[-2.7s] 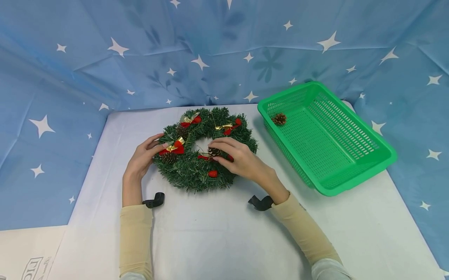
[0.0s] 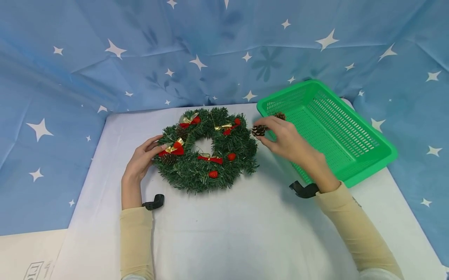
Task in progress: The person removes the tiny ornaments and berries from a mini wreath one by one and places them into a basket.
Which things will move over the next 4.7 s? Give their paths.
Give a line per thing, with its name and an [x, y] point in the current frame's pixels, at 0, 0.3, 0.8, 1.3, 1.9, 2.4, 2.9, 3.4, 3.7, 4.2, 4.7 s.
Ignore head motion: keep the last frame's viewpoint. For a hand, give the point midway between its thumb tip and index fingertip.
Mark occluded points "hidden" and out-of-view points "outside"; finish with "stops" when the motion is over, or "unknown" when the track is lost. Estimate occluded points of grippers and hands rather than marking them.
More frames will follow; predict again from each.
small brown pine cone: [258, 130] [263, 128] [272, 121] [277, 117] [280, 119] [282, 123] stops
right hand: [259, 132] [265, 129] [274, 123] [280, 117] [283, 120] [284, 124] [282, 125] [283, 126] [283, 125] [283, 120] [277, 112]

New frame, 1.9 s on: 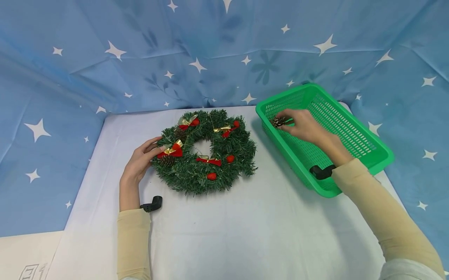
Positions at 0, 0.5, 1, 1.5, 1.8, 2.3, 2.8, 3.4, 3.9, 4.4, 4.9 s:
right hand: [282, 123] [282, 127] [281, 128] [282, 128] [282, 128] [281, 122] [276, 115] [272, 112] [261, 110] [247, 112] [237, 113]

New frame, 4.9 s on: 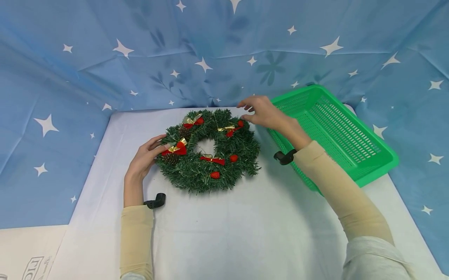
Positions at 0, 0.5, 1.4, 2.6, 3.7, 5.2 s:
small brown pine cone: [186, 134] [186, 134] [186, 134] [186, 134] [184, 130] [188, 122]
right hand: [242, 113] [232, 114] [217, 118] [196, 125] [183, 131] [187, 125]

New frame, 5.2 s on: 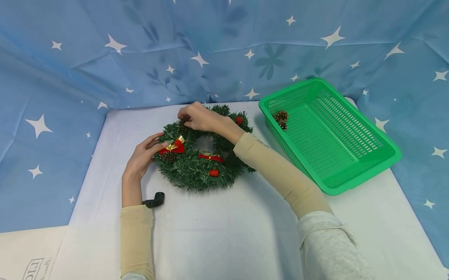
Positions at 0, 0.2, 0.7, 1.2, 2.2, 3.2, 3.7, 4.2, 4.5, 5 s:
small brown pine cone: [185, 119] [189, 117] [194, 112] [203, 108] [219, 106] [232, 103] [238, 104] [243, 106] [248, 105] [258, 103]
right hand: [183, 122] [186, 120] [192, 114] [200, 112] [215, 109] [230, 106] [237, 105] [245, 102] [249, 100] [260, 98]

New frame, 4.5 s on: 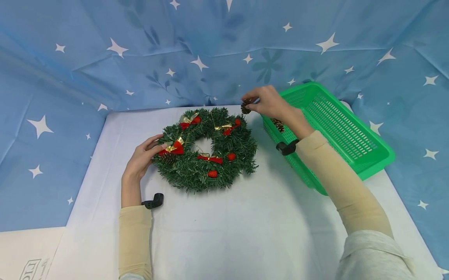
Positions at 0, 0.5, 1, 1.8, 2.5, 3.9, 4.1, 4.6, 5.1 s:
small brown pine cone: [246, 107] [256, 105] [265, 103] [277, 111] [277, 116] stops
right hand: [248, 103] [258, 101] [268, 99] [282, 109] [280, 112] [280, 105] [278, 104] [270, 103] [260, 107]

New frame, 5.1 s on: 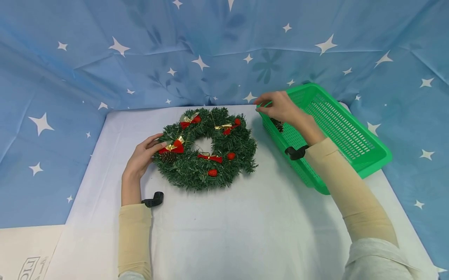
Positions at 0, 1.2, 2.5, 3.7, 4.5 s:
right hand: [260, 107] [243, 117] [229, 123] [207, 131] [188, 140]

